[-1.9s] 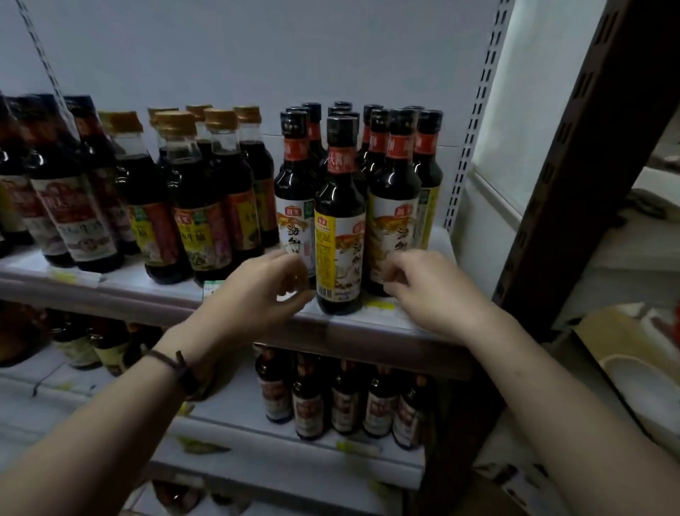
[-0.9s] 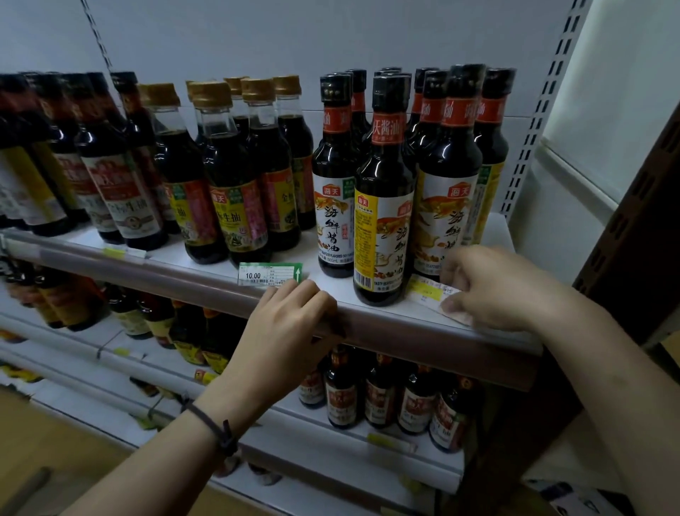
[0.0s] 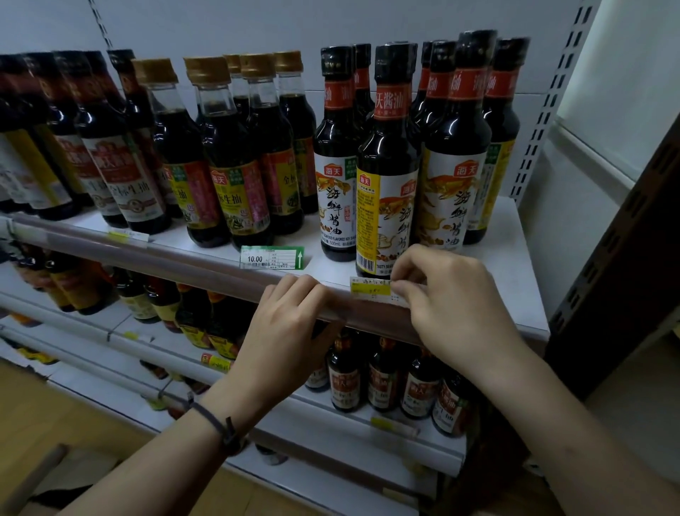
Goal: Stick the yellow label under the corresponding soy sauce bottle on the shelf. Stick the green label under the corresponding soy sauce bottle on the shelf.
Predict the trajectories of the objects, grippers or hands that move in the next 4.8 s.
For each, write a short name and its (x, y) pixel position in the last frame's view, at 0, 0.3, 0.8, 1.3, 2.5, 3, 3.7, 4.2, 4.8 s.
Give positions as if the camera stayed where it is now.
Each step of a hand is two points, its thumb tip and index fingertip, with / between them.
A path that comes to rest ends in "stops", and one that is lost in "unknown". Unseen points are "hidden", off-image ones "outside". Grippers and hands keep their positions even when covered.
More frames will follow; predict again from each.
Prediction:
yellow and white price label: (379, 290) (371, 292) (367, 304) (364, 310) (416, 329) stops
green and white price label: (272, 257) (272, 257) (272, 257) (272, 257) (219, 244) (207, 244) (205, 239) (159, 231) (167, 250)
left hand: (338, 318)/(335, 304) (336, 322)/(330, 302) (339, 324)/(334, 304) (336, 324)/(330, 305) (250, 291)/(248, 276) (193, 270)/(181, 253) (192, 284)/(185, 265) (187, 281)/(180, 268) (188, 280)/(180, 269)
right hand: (393, 280)/(392, 281) (387, 292)/(388, 292) (383, 296)/(381, 299) (401, 325)/(388, 313) (288, 269)/(277, 254) (258, 243)/(269, 226) (268, 243)/(249, 239) (224, 229)/(212, 226) (218, 251)/(211, 247)

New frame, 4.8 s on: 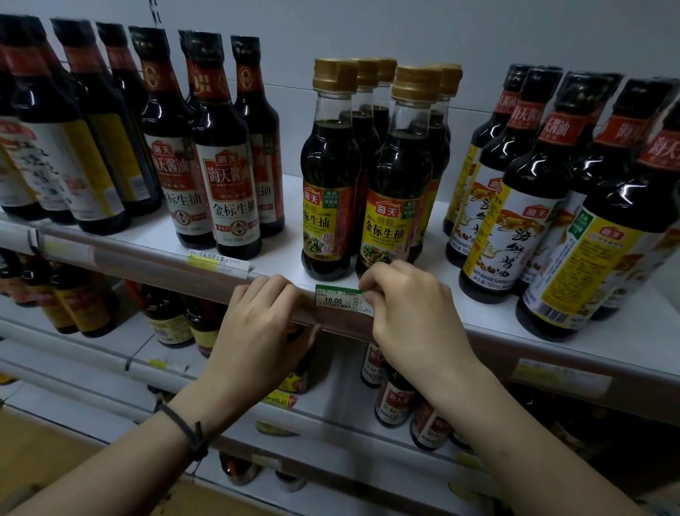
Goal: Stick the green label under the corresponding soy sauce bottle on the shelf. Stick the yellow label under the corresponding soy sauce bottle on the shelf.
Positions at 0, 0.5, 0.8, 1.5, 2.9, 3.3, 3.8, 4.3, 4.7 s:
green and white price label: (347, 301) (342, 313) (339, 315) (338, 319) stops
yellow and white price label: (218, 264) (218, 264) (218, 264) (218, 264) (211, 262) (214, 263) (215, 263) (210, 255) (191, 254)
left hand: (315, 323)/(303, 309) (316, 323)/(305, 303) (313, 322)/(310, 300) (315, 321)/(314, 296) (179, 290)/(175, 270) (183, 290)/(180, 267) (187, 291)/(179, 268) (184, 291)/(181, 269) (176, 296)/(174, 276)
right hand: (367, 293)/(361, 288) (376, 324)/(365, 314) (375, 327)/(368, 318) (369, 324)/(365, 318) (222, 249)/(222, 240) (234, 256)/(223, 249) (237, 266)/(219, 253) (232, 246)/(212, 242) (206, 250)/(197, 243)

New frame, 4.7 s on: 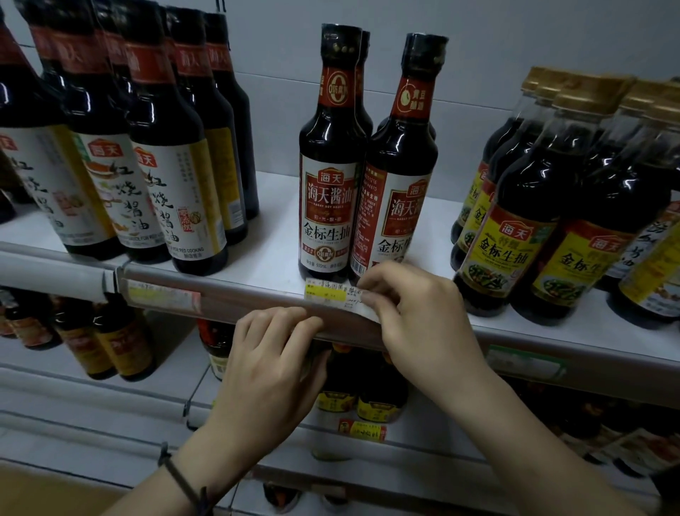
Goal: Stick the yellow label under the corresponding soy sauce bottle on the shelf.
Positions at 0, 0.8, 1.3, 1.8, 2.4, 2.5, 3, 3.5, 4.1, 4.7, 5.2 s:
yellow and white price label: (340, 297) (332, 316) (333, 316) (341, 330) (355, 337) (355, 337) (355, 337) hidden hidden hidden hidden
left hand: (322, 347)/(313, 322) (327, 347)/(317, 316) (327, 347)/(318, 315) (327, 347)/(325, 310) (556, 415)/(550, 381) (612, 433)/(608, 396) outside (562, 472)/(559, 465) (561, 515)/(550, 488) (551, 509)/(549, 488) (550, 506)/(547, 487)
right hand: (366, 293)/(359, 286) (356, 319)/(355, 315) (361, 321)/(358, 317) (355, 337)/(355, 323) (595, 421)/(570, 376) (668, 445)/(642, 401) outside (602, 472)/(597, 471) (590, 485)/(586, 471) (585, 468)/(586, 474) (600, 467)/(594, 469)

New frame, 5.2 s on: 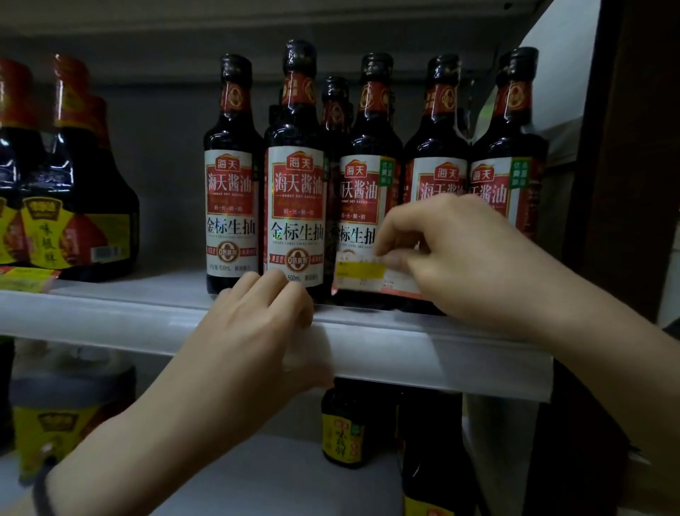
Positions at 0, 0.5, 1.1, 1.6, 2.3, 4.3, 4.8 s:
yellow and white price label with orange edge: (377, 276) (365, 308) (360, 322) (359, 327) (360, 337) hidden hidden
left hand: (330, 389)/(308, 329) (322, 379)/(298, 332) (320, 380)/(296, 331) (323, 378)/(297, 331) (327, 373)/(298, 330) outside unknown
right hand: (382, 252)/(368, 253) (363, 286)/(366, 286) (356, 295)/(356, 298) (355, 300)/(357, 304) (357, 314)/(360, 315) outside/(1, 242) outside

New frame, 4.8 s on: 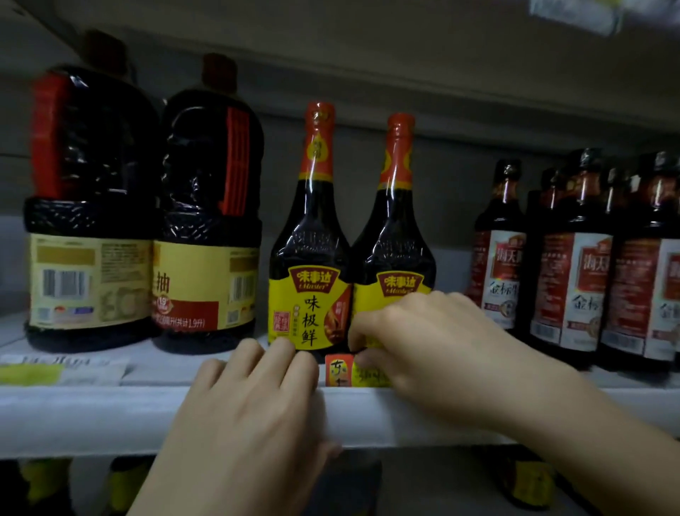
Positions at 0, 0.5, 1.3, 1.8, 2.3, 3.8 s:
yellow and red handwritten price label: (367, 371) (387, 373) (366, 381) (363, 408) (363, 425) hidden
right hand: (347, 355)/(350, 344) (367, 351)/(372, 358) (355, 349)/(341, 354) (353, 367)/(340, 371) (356, 395)/(339, 386) (107, 325)/(103, 336)

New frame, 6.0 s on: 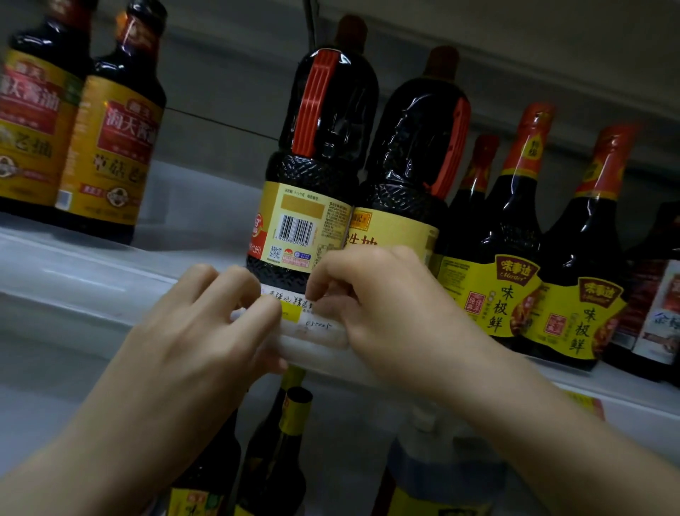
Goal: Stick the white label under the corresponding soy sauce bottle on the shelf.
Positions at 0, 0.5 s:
white handwritten price label with yellow patch: (297, 317) (296, 337)
left hand: (281, 339)/(249, 322) (272, 358)/(266, 315)
right hand: (317, 304)/(305, 301) (319, 321)/(303, 318)

